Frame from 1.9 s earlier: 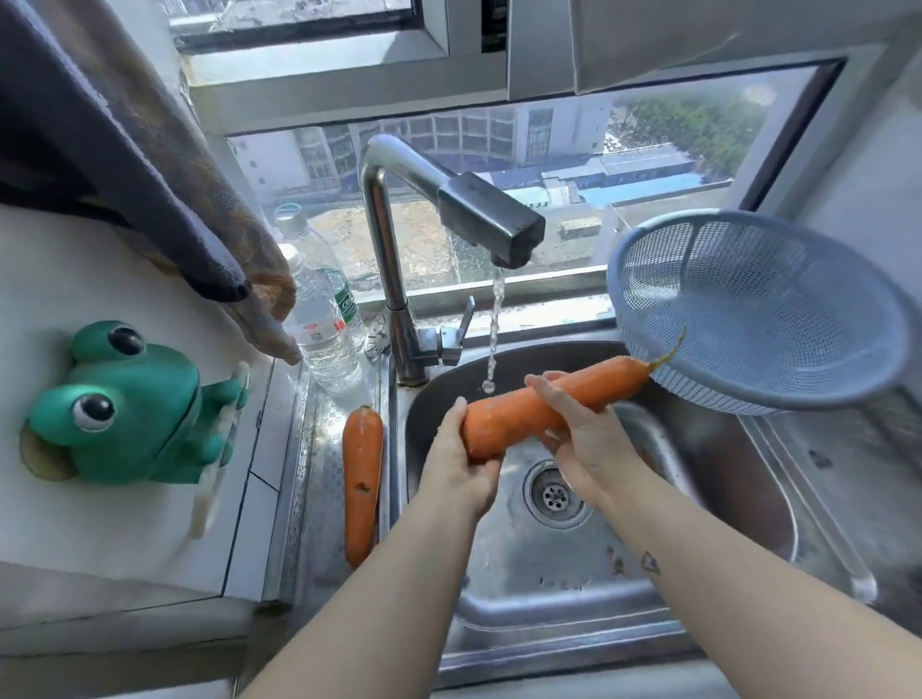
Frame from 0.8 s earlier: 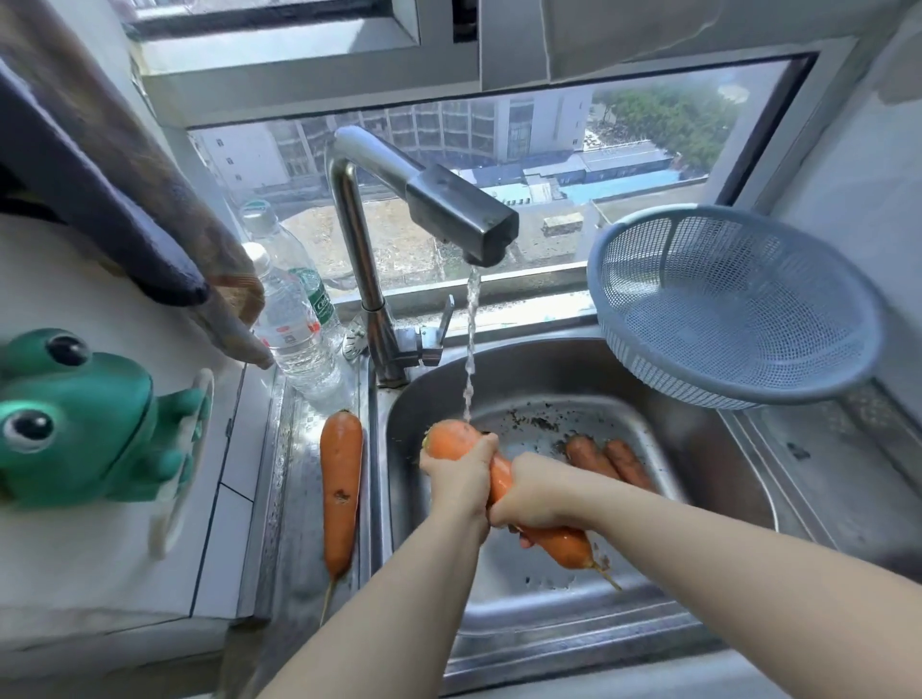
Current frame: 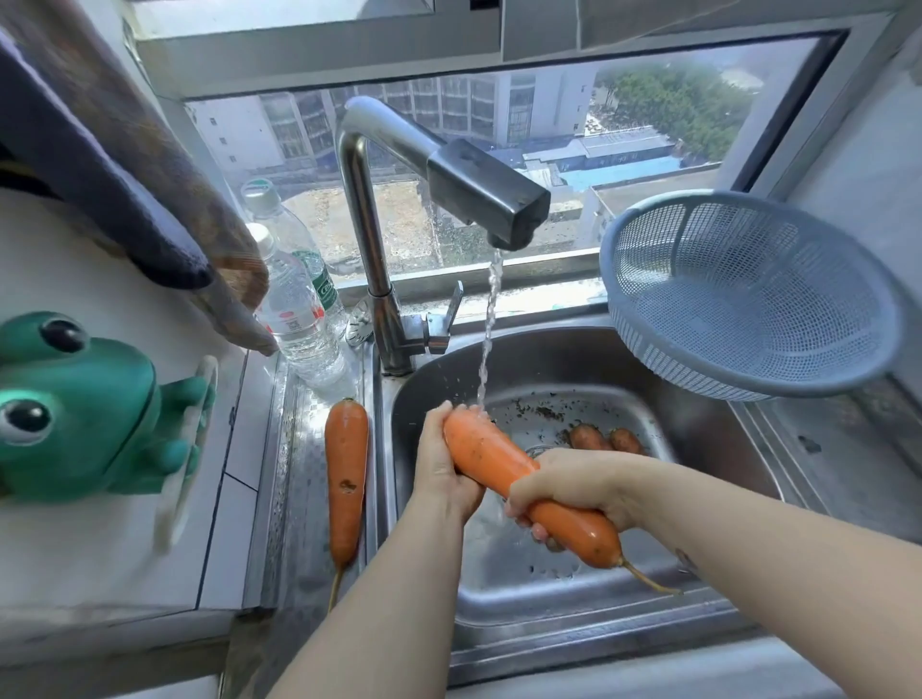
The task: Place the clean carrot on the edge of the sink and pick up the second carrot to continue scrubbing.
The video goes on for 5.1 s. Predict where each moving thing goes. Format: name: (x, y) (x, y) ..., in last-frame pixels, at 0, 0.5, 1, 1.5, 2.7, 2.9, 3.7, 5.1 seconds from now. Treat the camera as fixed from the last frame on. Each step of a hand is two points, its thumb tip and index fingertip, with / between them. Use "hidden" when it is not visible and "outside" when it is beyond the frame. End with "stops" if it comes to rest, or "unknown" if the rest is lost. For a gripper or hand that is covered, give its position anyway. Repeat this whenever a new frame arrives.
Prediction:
large orange carrot: (529, 484) (525, 487) (528, 485) (520, 487) (534, 502) (553, 488) (552, 488) (561, 484)
left hand: (461, 399)/(481, 413) (492, 420)/(456, 429) (488, 423)/(480, 415) (482, 444)/(480, 419) (466, 383)/(491, 412) (462, 389)/(504, 406) (496, 403)/(498, 401) (484, 412)/(496, 411)
right hand: (506, 517)/(510, 507) (517, 515)/(523, 502) (518, 510)/(526, 501) (512, 510)/(519, 503) (508, 541)/(507, 508) (540, 534)/(529, 504) (527, 480)/(501, 447) (552, 543)/(552, 505)

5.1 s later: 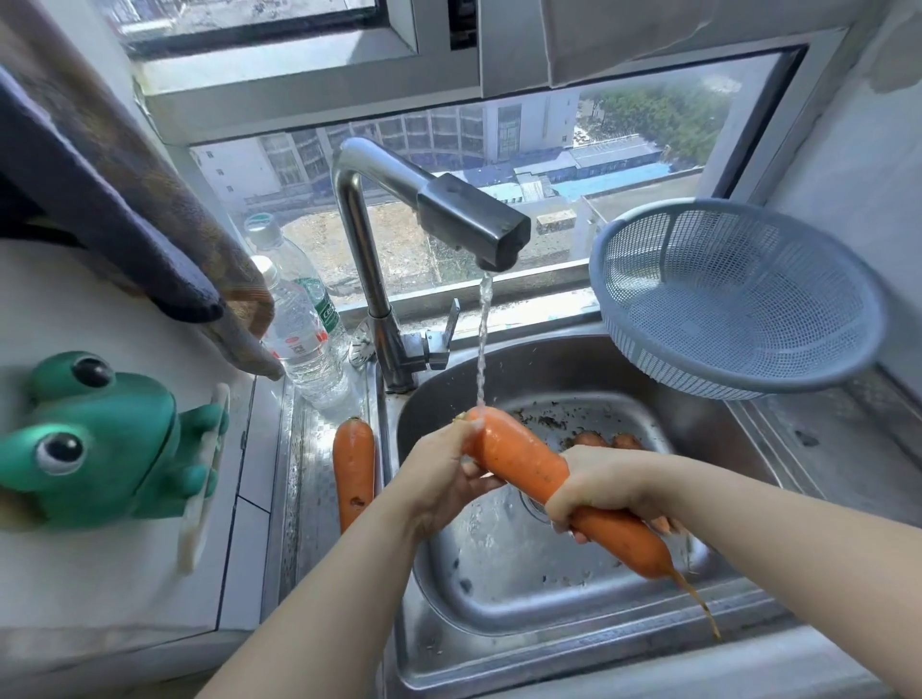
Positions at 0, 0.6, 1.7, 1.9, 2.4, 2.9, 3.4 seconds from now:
large orange carrot: (563, 489) (596, 499) (576, 481) (568, 473) (569, 477) (559, 477) (562, 471)
left hand: (485, 423)/(498, 421) (500, 418)/(522, 426) (497, 411)/(510, 385) (498, 385)/(505, 383) (500, 380)/(511, 380) (493, 383)/(498, 389) (492, 390)/(504, 384)
right hand: (558, 547)/(554, 510) (602, 557)/(578, 524) unknown

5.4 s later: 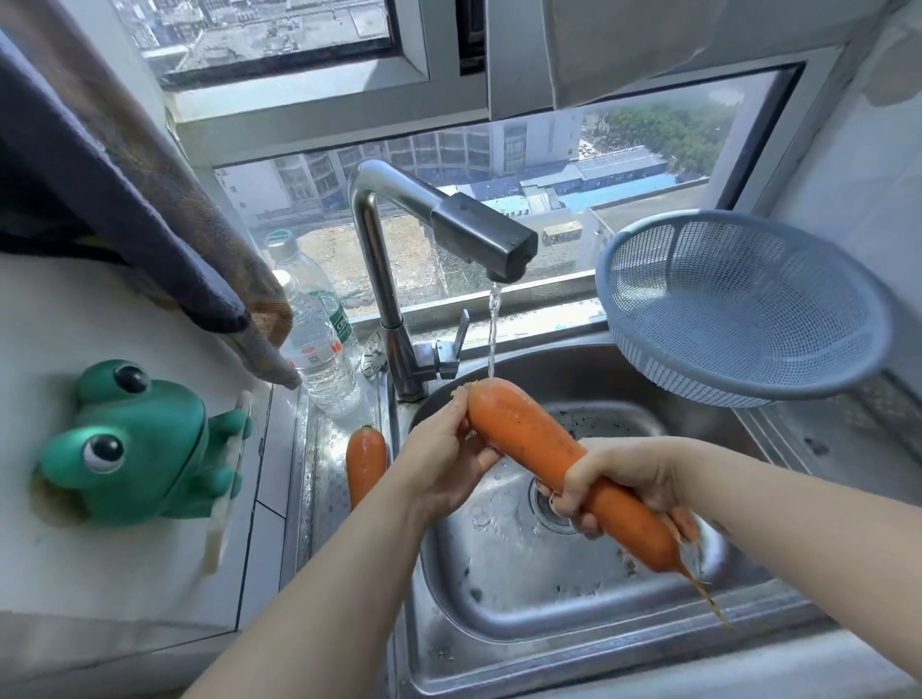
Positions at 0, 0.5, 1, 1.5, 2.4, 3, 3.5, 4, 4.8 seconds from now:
large orange carrot: (571, 470) (545, 455) (540, 456) (524, 458) (537, 457) (546, 456) (533, 465) (533, 462) (544, 459)
left hand: (464, 386)/(499, 395) (505, 402)/(456, 394) (497, 404)/(447, 385) (484, 401)/(436, 407) (494, 411)/(443, 399) (494, 403)/(451, 379) (485, 391)/(445, 370) (508, 393)/(418, 379) (536, 418)/(487, 391)

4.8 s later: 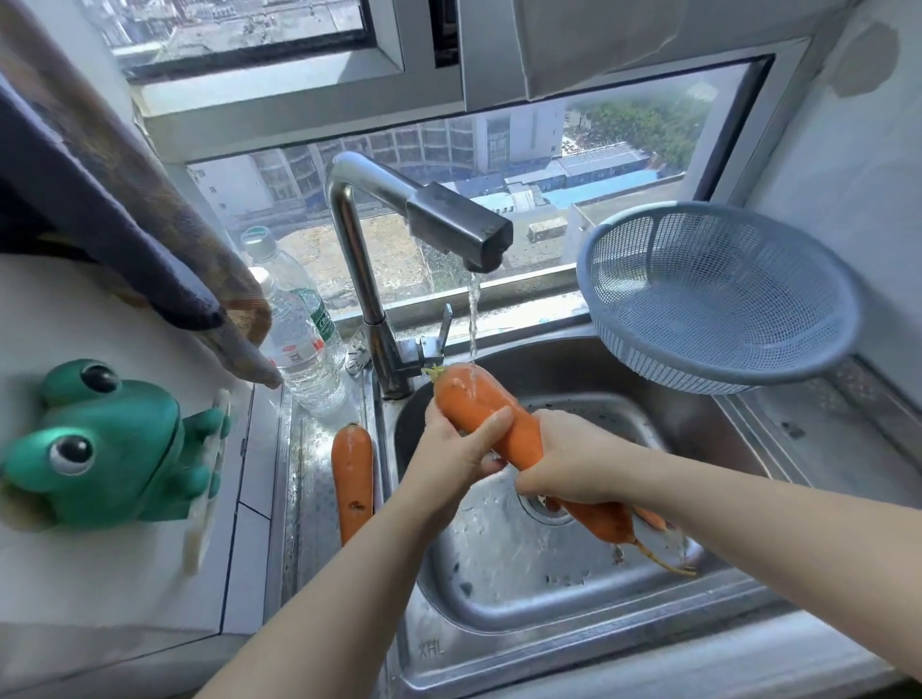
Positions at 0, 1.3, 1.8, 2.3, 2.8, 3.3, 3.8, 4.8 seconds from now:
large orange carrot: (529, 450) (552, 475) (553, 473) (541, 472) (546, 458) (521, 446) (496, 426) (480, 404)
left hand: (520, 408)/(471, 384) (477, 392)/(489, 393) (475, 398)/(484, 392) (468, 385)/(457, 385) (510, 403)/(455, 356) (445, 375)/(427, 360) (435, 351)/(406, 334) (417, 333)/(384, 325)
right hand: (520, 482)/(524, 465) (537, 512)/(530, 487) unknown

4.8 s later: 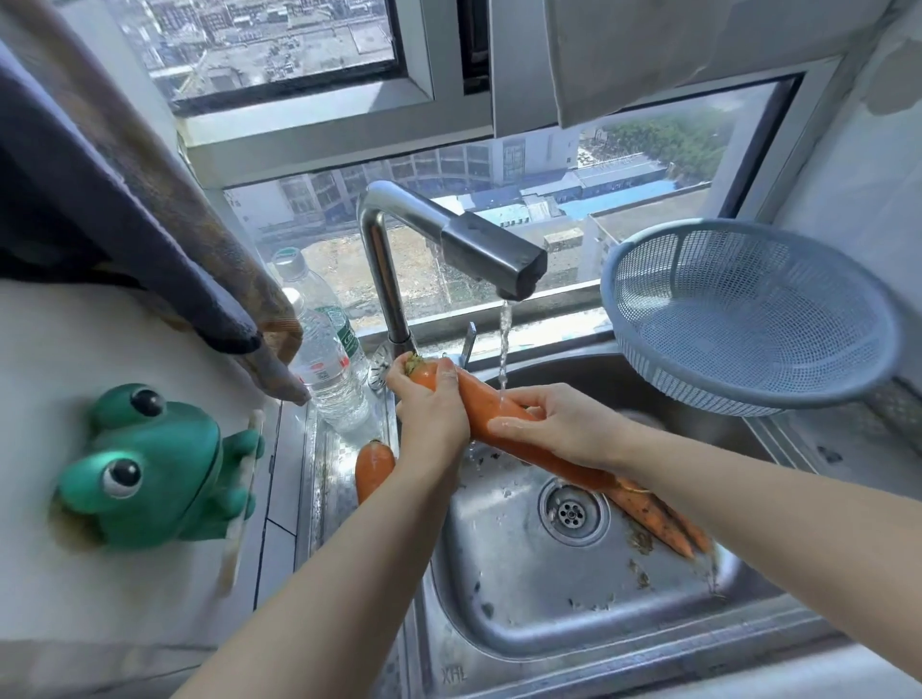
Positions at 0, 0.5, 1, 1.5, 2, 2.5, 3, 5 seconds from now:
large orange carrot: (506, 425) (504, 426) (507, 431) (516, 438) (548, 453) (553, 452) (582, 458) (594, 467)
left hand: (442, 353)/(410, 345) (446, 351)/(413, 338) (448, 362)/(415, 345) (448, 371)/(420, 354) (461, 375)/(470, 388) (513, 398)/(489, 387) (501, 394)/(506, 386) (540, 404)/(492, 367)
right hand: (486, 422)/(477, 419) (487, 412)/(475, 408) (488, 411)/(479, 414) (497, 425)/(486, 422) (545, 487)/(533, 442) (570, 476)/(570, 447) (589, 492)/(582, 457) (564, 499)/(571, 500)

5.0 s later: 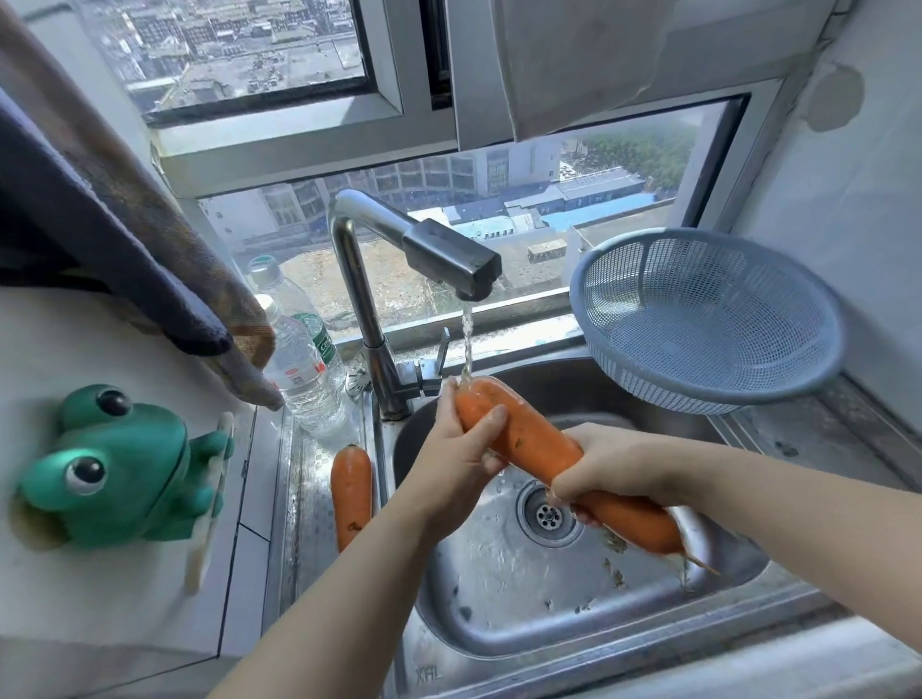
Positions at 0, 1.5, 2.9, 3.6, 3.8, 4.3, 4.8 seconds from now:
large orange carrot: (560, 464) (536, 462) (510, 425) (502, 427) (504, 425) (497, 411) (498, 419)
left hand: (507, 403)/(463, 370) (487, 384)/(445, 357) (479, 413)/(424, 329) (475, 414)/(414, 332) (480, 411)/(415, 331) (477, 400)/(405, 345) (488, 398)/(468, 361)
right hand: (533, 495)/(540, 497) (528, 497)/(525, 475) (508, 468)/(509, 449) (500, 470)/(504, 450) (501, 467)/(505, 448) (491, 451)/(491, 435) (493, 459)/(493, 439)

